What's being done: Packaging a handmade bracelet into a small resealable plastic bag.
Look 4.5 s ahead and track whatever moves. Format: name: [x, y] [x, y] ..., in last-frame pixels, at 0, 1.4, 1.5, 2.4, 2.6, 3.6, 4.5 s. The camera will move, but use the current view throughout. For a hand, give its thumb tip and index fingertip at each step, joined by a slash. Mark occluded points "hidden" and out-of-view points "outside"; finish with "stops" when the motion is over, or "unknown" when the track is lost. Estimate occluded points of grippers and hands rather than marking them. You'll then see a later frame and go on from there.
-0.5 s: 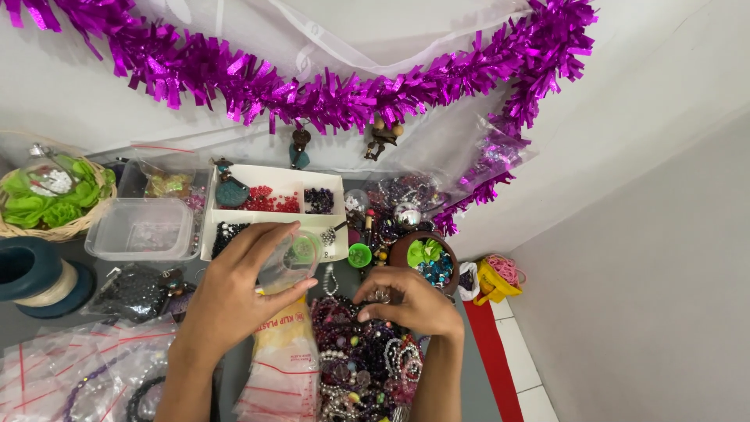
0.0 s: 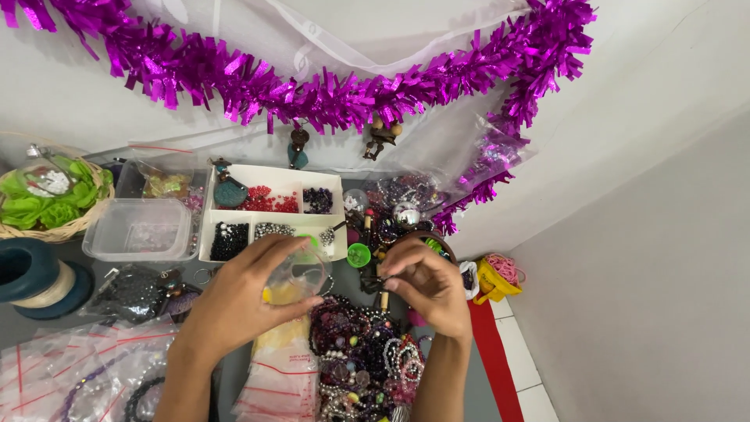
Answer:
small clear zip bag with red seal: [298, 272] [322, 281] [320, 281] [324, 274] [332, 272] [321, 244] [336, 251]
black beaded bracelet: [373, 280] [346, 271] [341, 272] [325, 276] [310, 296] [319, 276] [333, 280]
left hand: [318, 306]/[309, 238] [340, 306]/[331, 251] [339, 306]/[330, 251] [329, 294]/[320, 244] [321, 298]/[300, 220] [298, 283]/[303, 250] [311, 286]/[322, 271]
right hand: [387, 282]/[390, 275] [357, 273]/[361, 261] [355, 270]/[358, 261] [331, 287]/[329, 283] [367, 259]/[364, 261] [335, 261]/[335, 240] [331, 270]/[340, 243]

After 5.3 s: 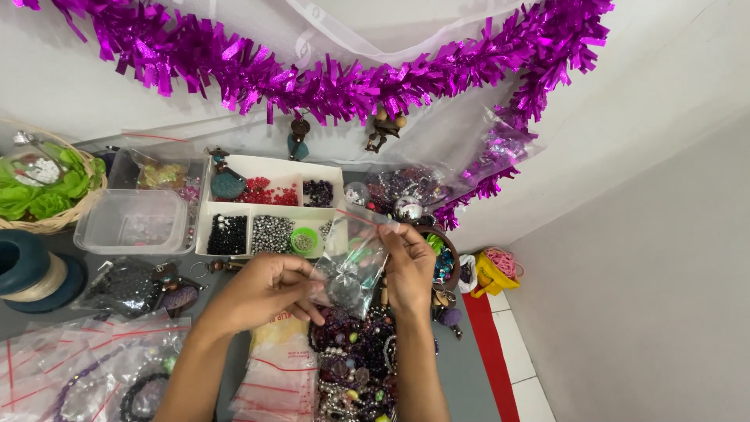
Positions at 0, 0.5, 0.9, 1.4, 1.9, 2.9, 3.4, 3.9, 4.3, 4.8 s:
small clear zip bag with red seal: [350, 260] [346, 268] [338, 261] [344, 273] [340, 277] [336, 270] [337, 267] [338, 272] stops
left hand: [318, 293]/[327, 288] [312, 262]/[314, 236] [314, 257]/[322, 252] [338, 269]/[337, 265] [338, 274]/[334, 269] [315, 257]/[314, 256] [313, 256]/[314, 256] [321, 261]/[322, 260] [326, 264]/[325, 262] [332, 270]/[333, 270]
right hand: [385, 226]/[382, 231] [363, 242]/[364, 241] [344, 265]/[358, 228] [345, 266]/[349, 260] [343, 265]/[345, 260] [357, 259]/[358, 256] [364, 252]/[364, 249] [354, 261]/[356, 258] [352, 263]/[354, 263] [339, 271]/[343, 260]

